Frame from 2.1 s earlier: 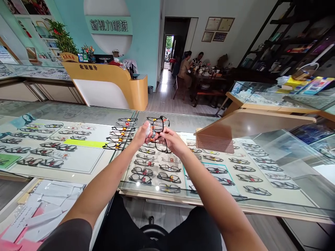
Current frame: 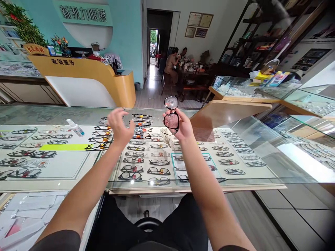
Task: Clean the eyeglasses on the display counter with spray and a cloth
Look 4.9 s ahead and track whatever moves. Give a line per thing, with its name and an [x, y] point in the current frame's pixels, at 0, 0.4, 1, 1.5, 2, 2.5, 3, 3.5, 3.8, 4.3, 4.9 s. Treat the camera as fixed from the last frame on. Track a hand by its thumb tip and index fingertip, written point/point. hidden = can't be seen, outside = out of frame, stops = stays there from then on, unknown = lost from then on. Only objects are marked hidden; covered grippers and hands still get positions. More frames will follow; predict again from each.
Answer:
black-framed eyeglasses: [171, 112] [172, 111] [170, 113] [169, 113] [171, 113] [165, 117] [164, 118] stops
cream cleaning cloth: [161, 142] [161, 142] [159, 150] [153, 151] [155, 138] [152, 133] [146, 135] [146, 132] [145, 130] [145, 130] [144, 127]
left hand: [130, 122]/[127, 116] [164, 153]/[169, 142] [163, 154]/[156, 154] [161, 150]/[156, 149] [154, 126]/[156, 130] [151, 121]/[151, 127] [151, 122]/[148, 126] [148, 118]/[144, 123] [147, 118]/[142, 123] [146, 118]/[141, 124] [143, 116]/[139, 121]
right hand: [173, 107]/[173, 110] [174, 107]/[174, 111] [171, 108]/[172, 113] [170, 108]/[171, 114] [172, 108]/[173, 112] [167, 113]/[167, 117] [166, 115]/[166, 117] [163, 117]/[163, 119] stops

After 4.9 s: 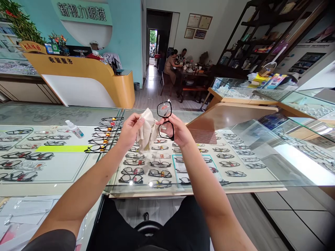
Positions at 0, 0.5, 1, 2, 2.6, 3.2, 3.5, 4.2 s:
black-framed eyeglasses: [165, 120] [171, 116] [177, 114] [167, 118] [163, 120] [157, 121] [160, 122] [162, 121]
cream cleaning cloth: [147, 130] [144, 130] [158, 133] [144, 136] [144, 136] [146, 137] [152, 133] [154, 132]
left hand: [146, 119]/[142, 123] [128, 112]/[125, 119] [154, 130]/[154, 124] [149, 125]/[147, 126] [146, 123]/[145, 124] [147, 123]/[147, 126] [151, 129]/[155, 131] [152, 129]/[151, 130]
right hand: [166, 117]/[166, 120] [173, 112]/[173, 116] [181, 110]/[180, 115] [169, 114]/[169, 119] [165, 116]/[165, 121] [158, 118]/[159, 124] [160, 118]/[160, 123] [160, 117]/[163, 124]

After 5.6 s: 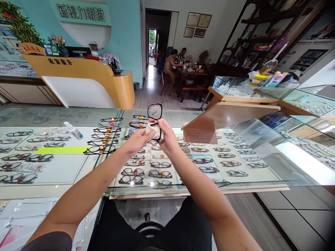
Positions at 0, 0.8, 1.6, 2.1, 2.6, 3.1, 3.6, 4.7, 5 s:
left hand: [157, 131]/[158, 134] [160, 135]/[156, 132] [160, 136]/[157, 132] [159, 132]/[154, 129] [151, 124]/[152, 128] [157, 140]/[158, 131] [161, 137]/[155, 131] [160, 138]/[156, 131] [152, 127]/[152, 129]

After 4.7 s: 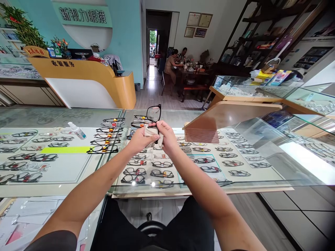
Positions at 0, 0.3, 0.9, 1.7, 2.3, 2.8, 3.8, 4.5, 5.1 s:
black-framed eyeglasses: [154, 123] [153, 124] [156, 124] [153, 130] [151, 130] stops
cream cleaning cloth: [152, 133] [149, 132] [144, 126] stops
left hand: [162, 138]/[157, 131] [153, 126]/[153, 128] [140, 114]/[145, 121] [147, 123]/[150, 125] [148, 122]/[147, 125] [145, 119]/[147, 127] [147, 120]/[147, 126] [150, 128]/[147, 124] [150, 125]/[148, 125]
right hand: [157, 120]/[154, 126] [155, 122]/[154, 128] [158, 119]/[157, 125] [153, 125]/[153, 131] [152, 126]/[150, 133] [150, 129]/[148, 135] stops

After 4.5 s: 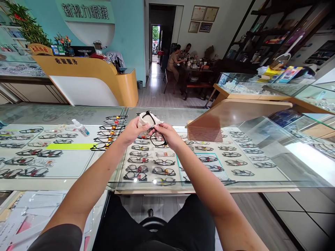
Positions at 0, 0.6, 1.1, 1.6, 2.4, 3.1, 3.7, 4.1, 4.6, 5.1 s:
black-framed eyeglasses: [153, 128] [153, 130] [151, 130] [154, 129] [149, 133] [149, 134] [150, 131] [158, 125] [166, 121] [163, 120]
cream cleaning cloth: [148, 121] [148, 121] [148, 123] [149, 121] [145, 124] [144, 123] [145, 120] [135, 117] [134, 116] [132, 114]
left hand: [153, 126]/[150, 122] [153, 122]/[151, 123] [148, 116]/[150, 122] [154, 125]/[151, 122] [147, 115]/[147, 125] [147, 115]/[145, 123] [153, 121]/[147, 122] [129, 105]/[133, 109] [127, 106]/[128, 108] [132, 112]/[133, 109]
right hand: [152, 125]/[152, 131] [151, 126]/[150, 132] [149, 128]/[148, 136] [152, 125]/[151, 131] [148, 129]/[147, 137] [147, 130]/[146, 138] [149, 128]/[148, 135] [160, 120]/[159, 127] [170, 117]/[168, 122] [166, 117]/[167, 122]

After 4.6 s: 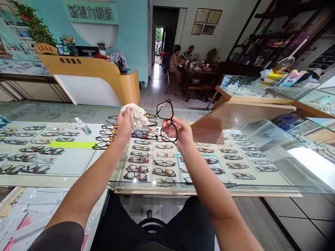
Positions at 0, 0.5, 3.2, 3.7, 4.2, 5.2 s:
black-framed eyeglasses: [167, 121] [165, 120] [173, 58] [165, 55] [167, 59] [163, 63]
cream cleaning cloth: [136, 116] [134, 114] [130, 85] [131, 86] [131, 86] [128, 85]
left hand: [129, 105]/[131, 108] [135, 112]/[135, 109] [168, 84]/[111, 30] unknown
right hand: [172, 117]/[169, 122] [168, 118]/[169, 123] [118, 209]/[139, 206] [189, 81]/[224, 29] [190, 77]/[204, 43] [184, 81]/[193, 55]

